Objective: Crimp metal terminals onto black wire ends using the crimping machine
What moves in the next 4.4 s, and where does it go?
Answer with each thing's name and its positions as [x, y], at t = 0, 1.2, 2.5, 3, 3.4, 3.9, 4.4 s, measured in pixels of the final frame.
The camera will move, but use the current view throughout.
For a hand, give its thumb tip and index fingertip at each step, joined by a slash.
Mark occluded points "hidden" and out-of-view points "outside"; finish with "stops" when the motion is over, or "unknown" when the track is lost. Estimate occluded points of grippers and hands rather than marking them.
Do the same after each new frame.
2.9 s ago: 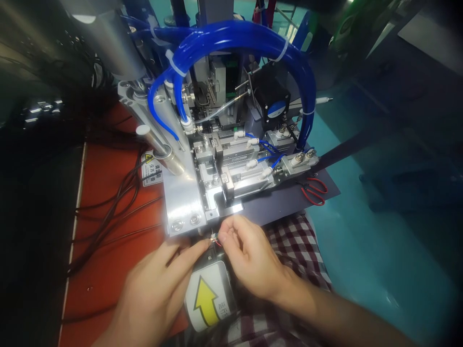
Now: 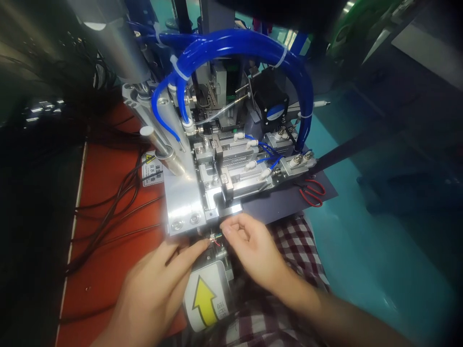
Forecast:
right hand: [223, 227]/[222, 233] [219, 235]/[220, 243] [221, 248]/[222, 259] [223, 238]/[224, 244] [218, 231]/[221, 241] [218, 228]/[222, 246] [225, 226]/[227, 244]

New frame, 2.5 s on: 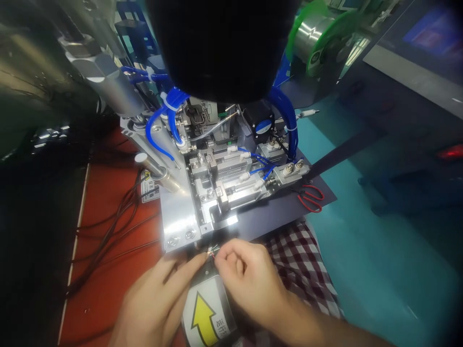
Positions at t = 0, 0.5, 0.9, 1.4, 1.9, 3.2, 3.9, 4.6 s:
left hand: [186, 281]/[202, 259] [185, 280]/[204, 259] [180, 282]/[204, 256] [181, 279]/[203, 256] [178, 281]/[198, 258] [182, 282]/[200, 260] [182, 279]/[200, 262] [173, 279]/[198, 258]
right hand: [219, 261]/[221, 273] [221, 251]/[222, 257] [216, 244]/[219, 254] [216, 241]/[220, 259] [222, 238]/[225, 257] [219, 256]/[223, 262] [214, 244]/[222, 256] [212, 244]/[223, 255]

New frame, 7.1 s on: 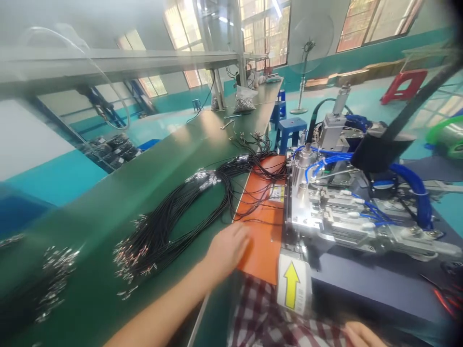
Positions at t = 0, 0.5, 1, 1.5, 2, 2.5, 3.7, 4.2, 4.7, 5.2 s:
black wire with stripped end: hidden [201, 227] [230, 236] [292, 261] [308, 250] [307, 249] [308, 251] [306, 250] [312, 252] [312, 252]
left hand: [245, 244]/[244, 231] [203, 237]/[200, 227] [221, 232]/[230, 230] [287, 275]/[294, 248] [309, 254]/[305, 261] [312, 251]/[306, 255] [314, 249]/[300, 257] [308, 244]/[299, 257] [314, 251]/[308, 261] [314, 252]/[307, 262]

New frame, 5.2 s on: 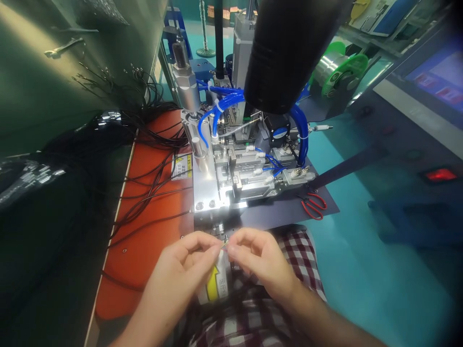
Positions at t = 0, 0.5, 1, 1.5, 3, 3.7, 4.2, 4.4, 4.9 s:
black wire with stripped end: [224, 245] [228, 259] [225, 250] [225, 250] [223, 250] [225, 249] [226, 249] [224, 250] [222, 250]
left hand: [225, 247]/[221, 256] [229, 259]/[225, 267] [226, 250]/[221, 261] [224, 251]/[221, 261] [226, 252]/[221, 260] [226, 251]/[220, 258] [230, 252]/[221, 256] [224, 250]/[218, 265] [226, 249]/[220, 262]

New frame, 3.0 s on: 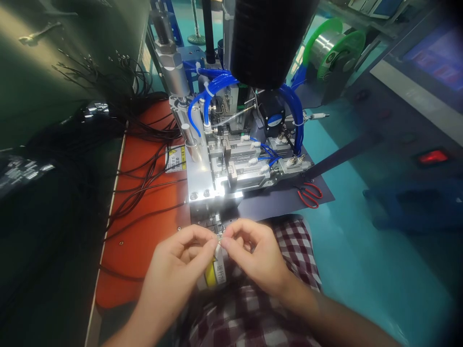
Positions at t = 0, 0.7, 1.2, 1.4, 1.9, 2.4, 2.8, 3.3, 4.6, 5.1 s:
left hand: [222, 240]/[217, 248] [221, 238]/[216, 246] [225, 240]/[217, 245] [219, 238]/[214, 252] [221, 237]/[216, 250] [218, 233]/[213, 246] [219, 233]/[213, 246] [215, 233]/[212, 249] [221, 234]/[216, 244] [219, 235]/[214, 251]
right hand: [222, 241]/[226, 244] [222, 239]/[228, 245] [222, 240]/[230, 248] [222, 242]/[227, 250] [219, 239]/[222, 243] [221, 234]/[225, 243] [222, 235]/[224, 241] [214, 244]/[222, 244] [212, 248]/[224, 245] [217, 244]/[223, 249]

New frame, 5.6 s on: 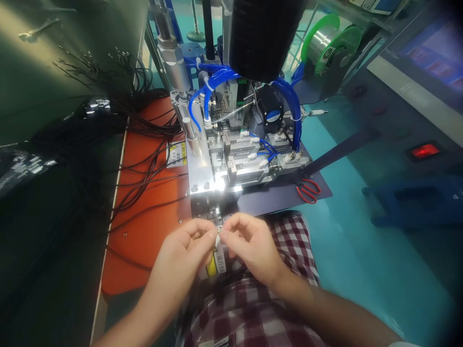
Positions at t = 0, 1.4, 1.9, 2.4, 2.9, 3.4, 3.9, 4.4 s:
black wire with stripped end: [218, 230] [217, 230] [218, 230] [218, 229] [219, 220] [219, 218] [215, 212] [216, 211]
left hand: [218, 227]/[216, 241] [217, 228]/[213, 241] [219, 227]/[213, 242] [219, 227]/[213, 242] [221, 219]/[216, 226] [214, 217]/[215, 221] [205, 221]/[211, 217] [200, 222]/[212, 213]
right hand: [218, 236]/[225, 239] [217, 234]/[224, 238] [221, 231]/[220, 234] [221, 229]/[225, 238] [218, 218]/[226, 223] [214, 215]/[225, 220] [220, 209]/[226, 216] [220, 207]/[225, 214]

